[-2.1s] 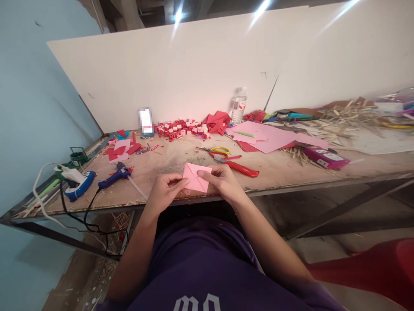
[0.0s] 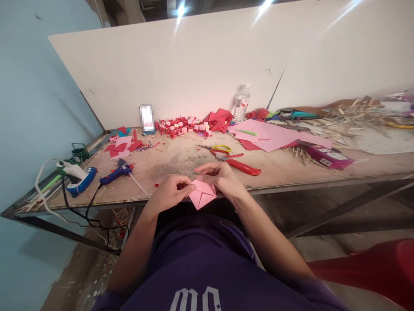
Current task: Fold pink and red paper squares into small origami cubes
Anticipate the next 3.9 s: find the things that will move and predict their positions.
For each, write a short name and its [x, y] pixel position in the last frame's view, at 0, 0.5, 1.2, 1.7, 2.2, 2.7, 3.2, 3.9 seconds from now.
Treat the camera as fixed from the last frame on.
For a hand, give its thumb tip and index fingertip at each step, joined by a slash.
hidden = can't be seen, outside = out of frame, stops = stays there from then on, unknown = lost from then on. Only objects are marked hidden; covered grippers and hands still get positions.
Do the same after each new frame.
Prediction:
folded pink origami paper: [202, 194] [197, 182] [195, 185] [194, 190] [194, 191] [199, 186] [201, 180] [192, 173]
left hand: [195, 186]/[191, 194] [190, 177]/[185, 187] [191, 175]/[191, 182] [193, 175]/[193, 180] [194, 175]/[194, 181] [191, 176]/[190, 182] [193, 178]/[191, 182] [186, 169]/[184, 173]
right hand: [198, 177]/[196, 172] [201, 167]/[202, 174] [195, 177]/[196, 183] [193, 179]/[197, 186] [192, 181]/[194, 187] [196, 174]/[197, 178] [200, 166]/[201, 173] [195, 180]/[192, 179]

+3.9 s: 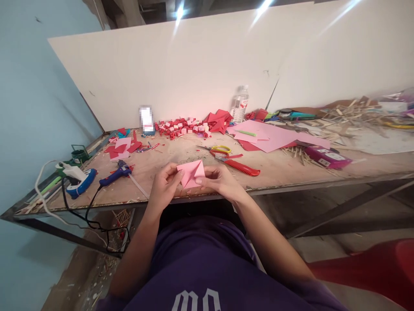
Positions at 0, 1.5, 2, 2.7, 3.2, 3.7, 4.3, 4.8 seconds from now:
folded pink origami paper: [191, 174] [192, 175] [192, 177] [188, 187] [187, 180] [191, 172] [191, 174] [193, 177]
right hand: [194, 181]/[191, 180] [197, 176]/[195, 176] [196, 175]/[200, 181] [192, 179]/[189, 183] [196, 173]/[195, 176] [196, 174]/[197, 177] [197, 174]/[196, 175] [207, 166]/[195, 171]

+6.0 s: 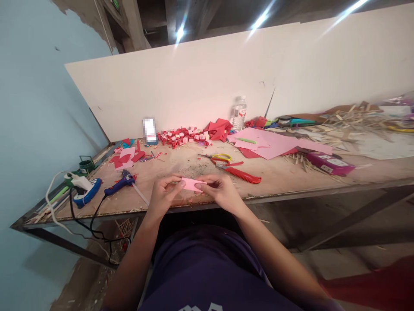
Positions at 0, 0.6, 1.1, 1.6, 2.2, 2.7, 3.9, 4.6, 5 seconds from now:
left hand: [186, 181]/[188, 183] [187, 179]/[186, 189] [187, 181]/[186, 190] [185, 179]/[185, 187] [181, 178]/[184, 177] [182, 181]/[185, 180] [185, 178]/[186, 188] [192, 183]/[190, 192] [193, 185]/[192, 193]
right hand: [194, 185]/[193, 184] [195, 185]/[193, 181] [195, 184]/[195, 186] [197, 181]/[197, 187] [200, 177]/[201, 184] [200, 178]/[200, 185] [197, 182]/[198, 188] [194, 184]/[197, 191] [194, 186]/[194, 193]

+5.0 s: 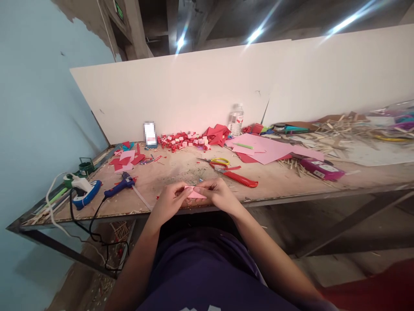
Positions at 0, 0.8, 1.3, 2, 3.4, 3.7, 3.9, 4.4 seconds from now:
folded pink origami paper: [194, 193] [193, 189] [195, 186] [186, 183] [192, 187] [192, 186] [192, 187] [191, 191]
left hand: [192, 188]/[191, 196] [190, 185]/[188, 197] [193, 188]/[191, 196] [189, 185]/[192, 185] [185, 184]/[185, 185] [184, 182]/[183, 181] [188, 184]/[188, 183] [189, 186]/[187, 184]
right hand: [193, 189]/[193, 195] [195, 188]/[197, 196] [195, 188]/[199, 198] [191, 195]/[188, 183] [196, 186]/[196, 191] [198, 185]/[203, 192] [198, 185]/[205, 194] [196, 188]/[204, 199]

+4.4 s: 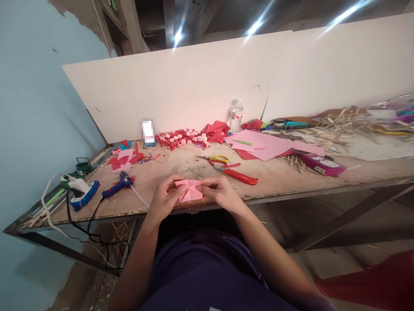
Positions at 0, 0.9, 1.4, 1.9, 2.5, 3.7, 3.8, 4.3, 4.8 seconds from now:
left hand: [187, 185]/[185, 183] [186, 188]/[183, 189] [195, 197]/[192, 183] [189, 184]/[186, 194] [189, 186]/[191, 191] [186, 186]/[187, 190] [183, 184]/[185, 189] [183, 182]/[184, 186] [186, 184]/[187, 189]
right hand: [195, 187]/[204, 198] [197, 180]/[189, 186] [194, 189]/[190, 188] stops

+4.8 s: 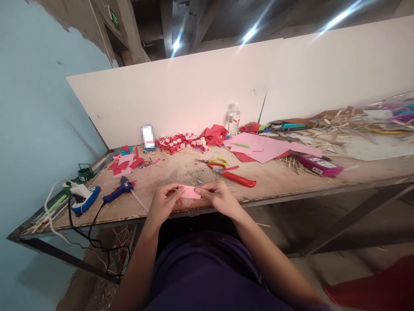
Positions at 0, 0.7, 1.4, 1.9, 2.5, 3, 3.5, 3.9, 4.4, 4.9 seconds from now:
left hand: [185, 187]/[186, 193] [189, 192]/[187, 203] [186, 187]/[187, 189] [194, 195]/[193, 185] [184, 185]/[190, 187] [185, 188]/[186, 193] [186, 189]/[186, 195] [185, 188]/[186, 193] [185, 187]/[187, 186] [183, 185]/[169, 165]
right hand: [193, 189]/[201, 201] [190, 195]/[192, 202] [192, 190]/[197, 201] [192, 191]/[192, 193] [195, 185]/[197, 195] [193, 189]/[201, 197] [194, 187]/[200, 196] [194, 187]/[206, 196] [191, 190]/[203, 200] [192, 189]/[203, 199]

